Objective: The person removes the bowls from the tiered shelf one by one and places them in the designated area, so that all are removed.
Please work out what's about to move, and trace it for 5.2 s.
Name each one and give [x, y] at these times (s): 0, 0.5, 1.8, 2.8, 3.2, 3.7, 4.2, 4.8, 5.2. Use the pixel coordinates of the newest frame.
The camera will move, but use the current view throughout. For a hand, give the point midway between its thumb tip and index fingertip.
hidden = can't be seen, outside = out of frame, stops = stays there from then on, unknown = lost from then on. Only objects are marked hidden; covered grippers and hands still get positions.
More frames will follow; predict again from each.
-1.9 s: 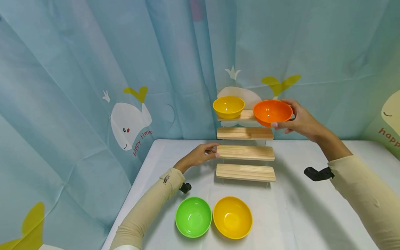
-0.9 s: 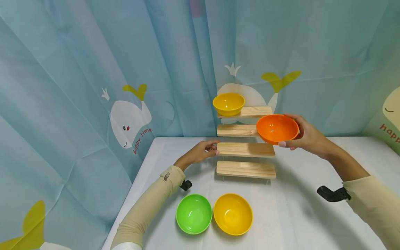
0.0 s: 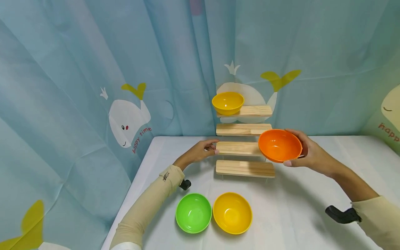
orange plastic bowl: [280, 146] [282, 159] [279, 195] [276, 210] [275, 212] stops
right hand: [293, 147] [293, 160] [293, 193] [289, 208] [289, 210] [289, 211] [289, 212] [294, 200] [296, 180]

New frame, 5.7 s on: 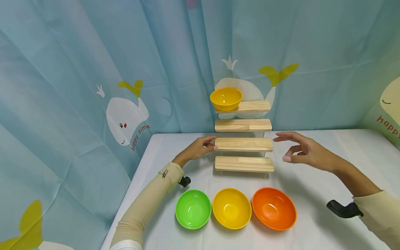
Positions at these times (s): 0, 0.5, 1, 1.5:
right hand: [287, 147] [277, 126] [265, 113] [257, 105]

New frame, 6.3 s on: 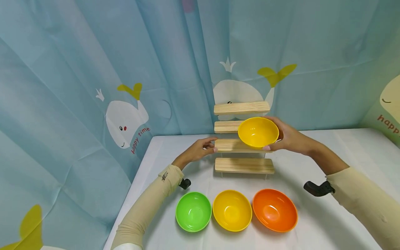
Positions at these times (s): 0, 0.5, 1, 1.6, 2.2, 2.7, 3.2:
yellow plastic bowl: [258, 133] [271, 146] [291, 162] [312, 182] [317, 198] [318, 203] [320, 205]
right hand: [270, 133] [283, 147] [303, 162] [324, 181] [329, 195] [330, 200] [332, 202]

